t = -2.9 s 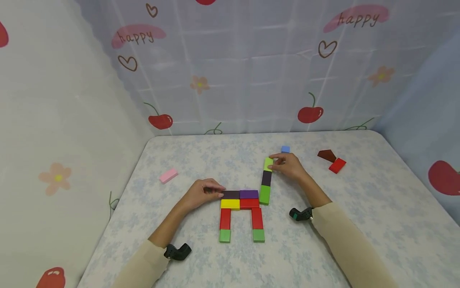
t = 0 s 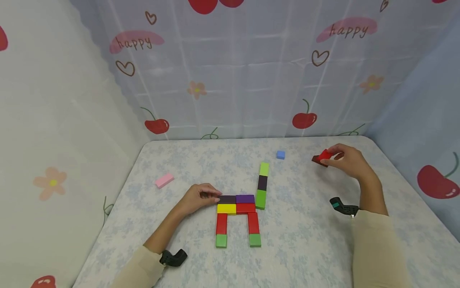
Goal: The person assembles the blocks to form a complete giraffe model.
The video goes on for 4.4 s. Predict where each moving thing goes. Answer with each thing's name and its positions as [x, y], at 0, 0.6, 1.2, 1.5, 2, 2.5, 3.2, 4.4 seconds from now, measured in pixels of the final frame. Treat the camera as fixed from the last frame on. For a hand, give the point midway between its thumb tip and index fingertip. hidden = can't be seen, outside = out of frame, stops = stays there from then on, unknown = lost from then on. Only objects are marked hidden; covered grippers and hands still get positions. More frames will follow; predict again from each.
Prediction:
red rectangular block: [325, 156] [291, 152] [273, 155] [270, 153] [269, 155] stops
right hand: [326, 157] [294, 155] [273, 156] [271, 155] [270, 156] [271, 154] [269, 156] [280, 149]

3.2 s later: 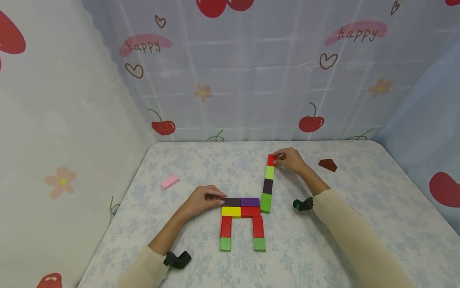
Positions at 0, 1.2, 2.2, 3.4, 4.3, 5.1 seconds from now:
small blue square block: hidden [282, 152] [276, 151] stops
right hand: [275, 159] [286, 152] [280, 148] [279, 148] [326, 144] [330, 163]

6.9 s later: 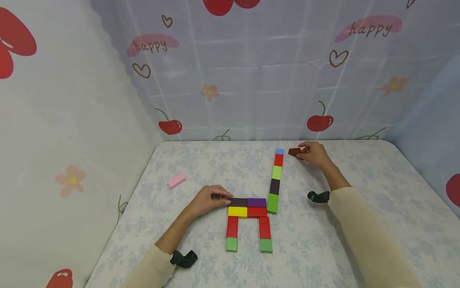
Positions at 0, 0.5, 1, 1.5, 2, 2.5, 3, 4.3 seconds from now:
left hand: [233, 200] [233, 200] [233, 200] [233, 200] [233, 200] [233, 200] [233, 200] [214, 184]
right hand: [300, 151] [296, 152] [295, 152] [295, 152] [300, 154] [299, 165] [285, 190] [277, 205]

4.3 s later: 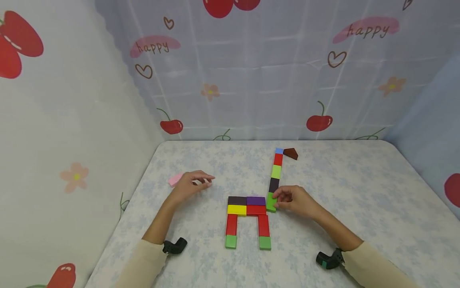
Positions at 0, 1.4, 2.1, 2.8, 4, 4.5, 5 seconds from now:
pink rectangular block: [175, 179] [196, 186] [214, 200] [216, 201] stops
left hand: [214, 182] [198, 187] [217, 201] [221, 203] stops

